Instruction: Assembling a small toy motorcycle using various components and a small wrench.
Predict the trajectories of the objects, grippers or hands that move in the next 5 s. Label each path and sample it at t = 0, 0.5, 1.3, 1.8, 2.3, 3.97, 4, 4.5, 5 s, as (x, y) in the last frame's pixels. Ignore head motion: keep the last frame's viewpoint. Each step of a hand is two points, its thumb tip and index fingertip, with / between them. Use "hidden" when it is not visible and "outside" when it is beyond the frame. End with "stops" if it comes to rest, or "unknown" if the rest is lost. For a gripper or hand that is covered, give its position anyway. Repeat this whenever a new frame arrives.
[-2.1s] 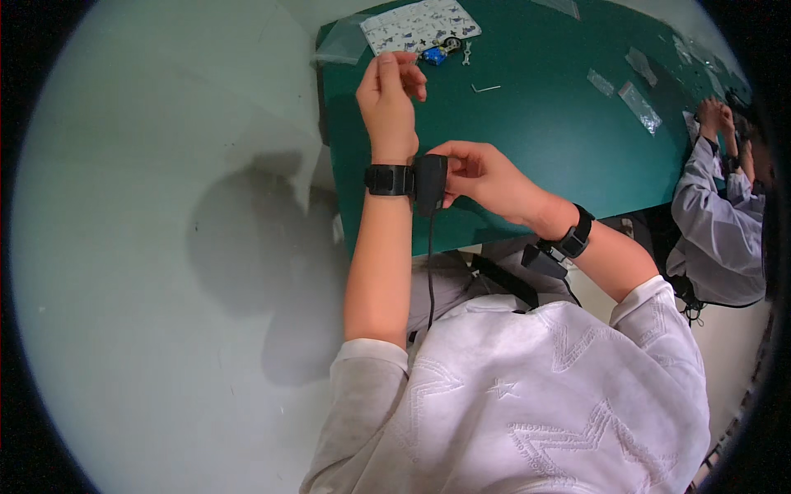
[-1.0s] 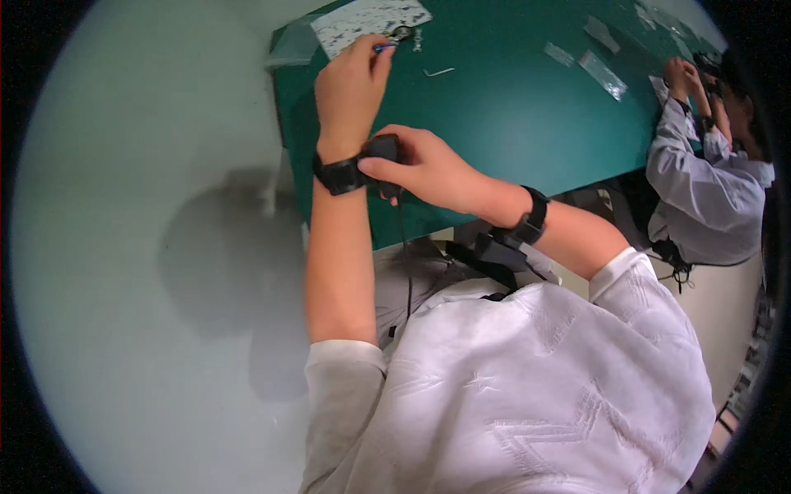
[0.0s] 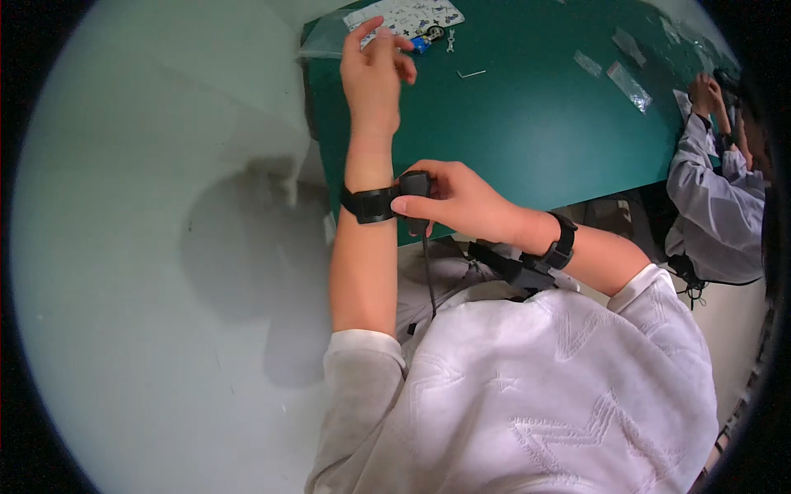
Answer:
left hand: (392, 32)/(388, 23) (364, 39)/(369, 23) (374, 50)/(378, 34) (669, 185)/(681, 186) (664, 243)/(671, 243) (591, 336)/(587, 332) (589, 336)/(585, 332) (571, 331)/(568, 328) (565, 329)/(573, 321)
right hand: (395, 207)/(400, 200) (421, 180)/(404, 187) (431, 192)/(424, 190) (455, 222)/(451, 220) (461, 228)/(450, 225) (458, 216)/(475, 229) (459, 218)/(475, 233) (456, 262)/(477, 252) (458, 224)/(479, 234)

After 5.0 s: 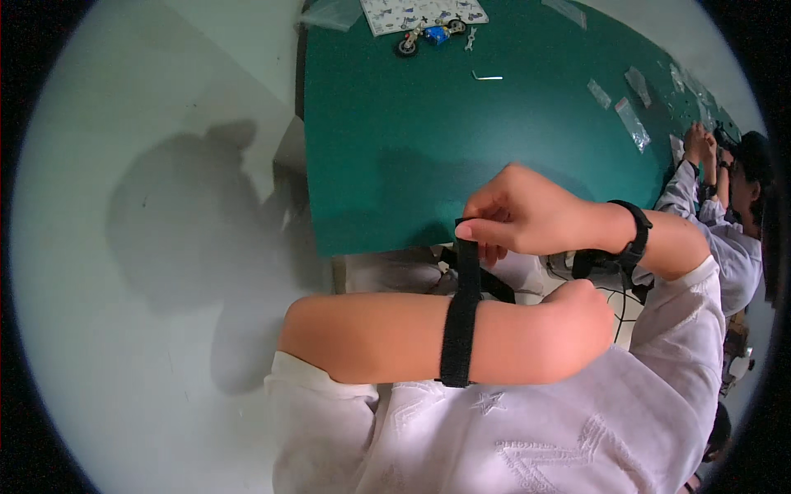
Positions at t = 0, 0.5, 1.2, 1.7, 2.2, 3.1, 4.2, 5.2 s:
blue and silver toy motorcycle: (434, 35) (434, 35) (434, 35) (434, 35) (434, 35) (444, 48) (458, 55) (458, 57)
left hand: (549, 350)/(557, 342) (545, 360)/(548, 357) (534, 354)/(533, 346) (528, 32)/(532, 56) (401, 24)/(393, 18) (435, 64)/(430, 45) (460, 58)/(453, 42) (460, 59)/(452, 43)
right hand: (463, 235)/(482, 248) (473, 271)/(486, 263) (506, 310)/(474, 277) (514, 33)/(497, 42) (480, 88)/(485, 74) (495, 48)/(485, 49) (489, 47)/(479, 49) (484, 58)/(477, 50)

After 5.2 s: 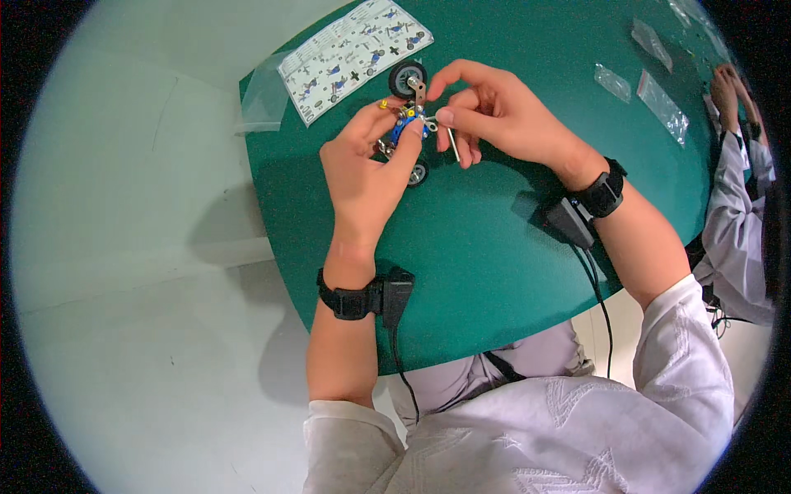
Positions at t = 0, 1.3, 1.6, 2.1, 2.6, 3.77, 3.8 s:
blue and silver toy motorcycle: (409, 126) (416, 130) (422, 128) (428, 132) stops
small silver hex key: (451, 140) (456, 142) (453, 144) (459, 136) (457, 123) stops
right hand: (440, 116)/(430, 104) (438, 122)/(422, 70) (437, 126)/(422, 65) (436, 116)/(427, 85) (439, 104)/(438, 98) (441, 114)/(438, 104) (442, 115)/(439, 105)

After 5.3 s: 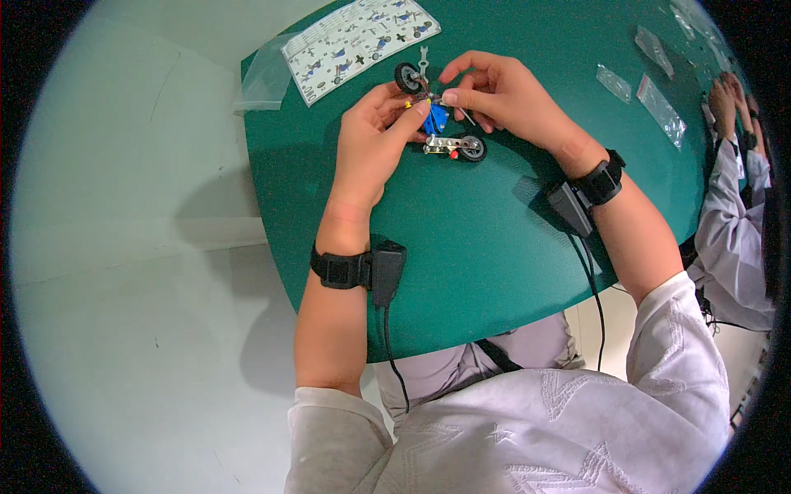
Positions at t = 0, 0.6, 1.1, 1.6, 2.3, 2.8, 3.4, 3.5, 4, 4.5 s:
blue and silver toy motorcycle: (435, 119) (438, 117) (432, 115) (431, 115) (430, 111) (428, 110) (420, 105) stops
small silver hex key: (463, 112) (464, 112) (456, 112) (443, 111) (444, 117) (441, 113) (447, 98) (447, 96) stops
left hand: (425, 104)/(421, 88) (422, 103)/(426, 91) (411, 97)/(418, 87) (420, 101)/(420, 84) (432, 114)/(415, 80) (414, 102)/(406, 73) (403, 94)/(395, 77) stops
right hand: (445, 95)/(442, 84) (448, 78)/(439, 88) (448, 93)/(433, 86) (448, 117)/(430, 87) (450, 138)/(425, 91) (454, 130)/(453, 106) (458, 112)/(461, 103) (457, 111)/(462, 103) (461, 108)/(465, 103) (462, 105)/(469, 100)

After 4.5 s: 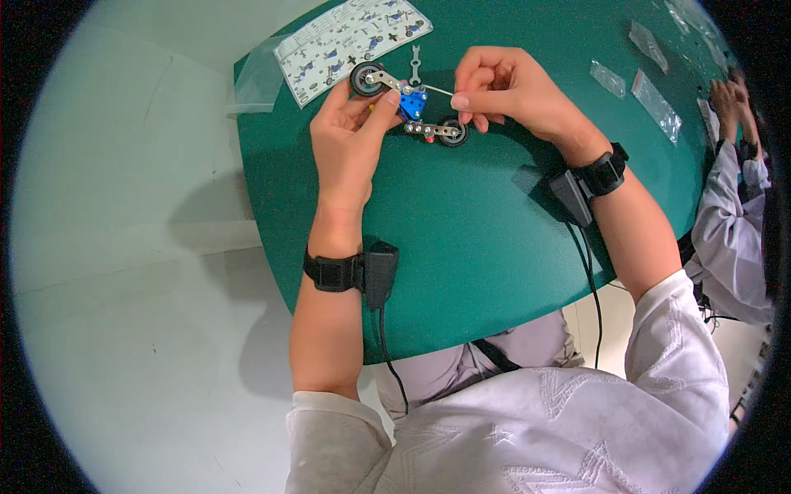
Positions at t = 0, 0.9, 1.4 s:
right hand: (454, 103)/(461, 98) (453, 116)/(440, 99) (457, 103)/(454, 91)

